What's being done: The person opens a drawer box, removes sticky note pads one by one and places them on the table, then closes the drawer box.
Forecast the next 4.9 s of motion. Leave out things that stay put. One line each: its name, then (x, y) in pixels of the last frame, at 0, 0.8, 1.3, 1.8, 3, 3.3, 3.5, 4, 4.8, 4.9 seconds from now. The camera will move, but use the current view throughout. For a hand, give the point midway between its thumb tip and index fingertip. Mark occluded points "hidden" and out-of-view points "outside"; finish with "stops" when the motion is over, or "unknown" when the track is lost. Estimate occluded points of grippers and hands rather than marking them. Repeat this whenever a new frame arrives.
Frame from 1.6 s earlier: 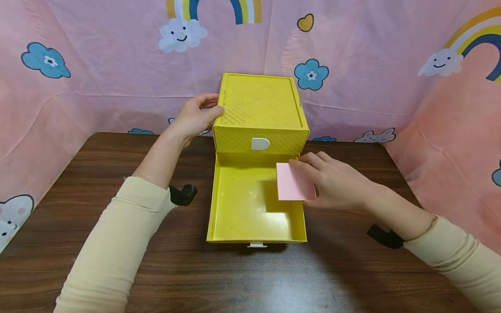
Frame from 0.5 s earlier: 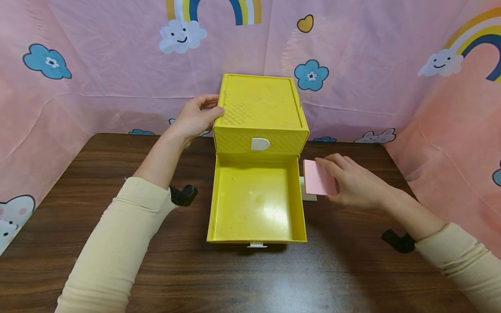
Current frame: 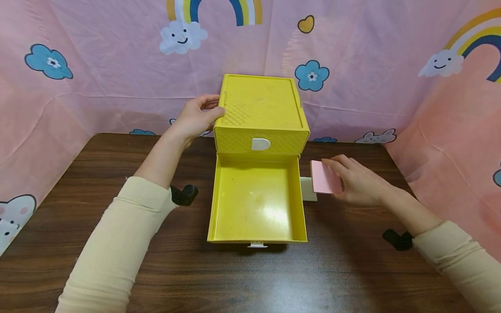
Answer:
pink sticky note pad: (327, 177) (328, 181) (328, 185) (328, 188) stops
right hand: (320, 178) (322, 181) (321, 185) (322, 187) (322, 190) (321, 189) (321, 190) (322, 189) (319, 186) (319, 185)

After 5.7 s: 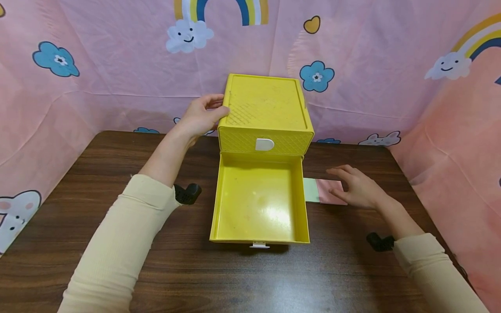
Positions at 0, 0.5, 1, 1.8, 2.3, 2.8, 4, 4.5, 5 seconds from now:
right hand: (320, 181) (319, 180) (311, 185) (299, 192) (287, 204) (272, 219) (246, 255) (253, 249) (253, 247)

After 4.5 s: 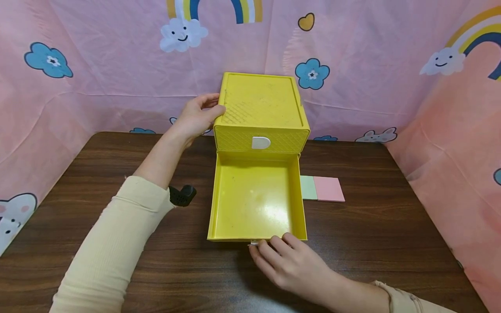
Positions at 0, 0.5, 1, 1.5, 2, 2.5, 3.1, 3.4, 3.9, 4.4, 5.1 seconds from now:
yellow plastic drawer with white handle: (258, 198) (257, 197) (258, 198) (258, 198) (258, 195) (259, 194) (258, 190) (258, 186) (259, 183) (259, 178) (258, 173)
right hand: (250, 248) (250, 245) (250, 242) (250, 242) (253, 235) (253, 230) (251, 219) (251, 213) (250, 205) (250, 196) (249, 184)

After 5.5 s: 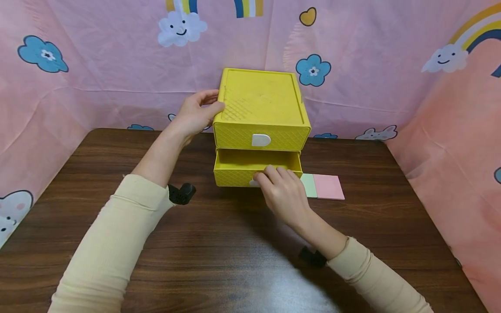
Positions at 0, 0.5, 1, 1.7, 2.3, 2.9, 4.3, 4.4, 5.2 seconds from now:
yellow plastic drawer with white handle: (258, 169) (257, 166) (257, 163) (257, 161) stops
right hand: (247, 178) (250, 169) (251, 163) (253, 158) (253, 157) (253, 156) (253, 171) (253, 172) (251, 180)

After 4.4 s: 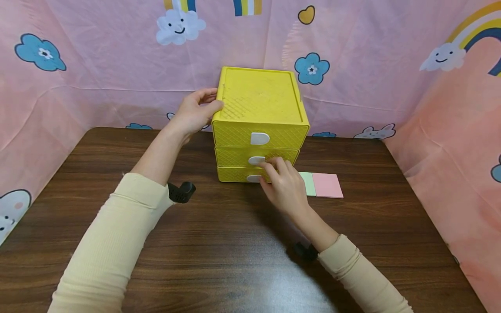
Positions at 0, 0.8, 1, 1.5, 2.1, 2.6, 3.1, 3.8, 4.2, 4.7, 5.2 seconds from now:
yellow plastic drawer with white handle: (254, 175) (254, 175) (254, 175) (254, 175) (254, 175) (255, 176) (255, 177) (255, 181) (255, 183) (255, 185) (254, 187)
right hand: (252, 171) (250, 178) (249, 178) (247, 178) (248, 177) (249, 178) (249, 178) (249, 187) (248, 191) (247, 195) (248, 200)

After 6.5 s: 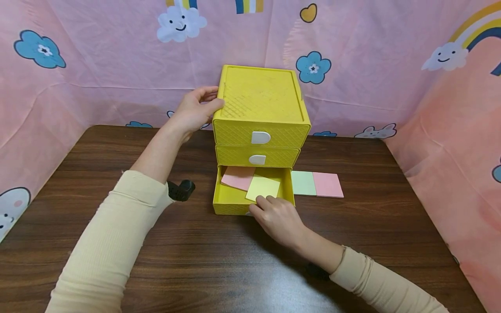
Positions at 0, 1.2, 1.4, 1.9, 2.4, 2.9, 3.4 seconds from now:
yellow plastic drawer with white handle: (254, 191) (253, 197) (253, 198) (253, 201) (253, 203) stops
right hand: (248, 210) (247, 223) (246, 225) (249, 230) (251, 233) (250, 238) (251, 241)

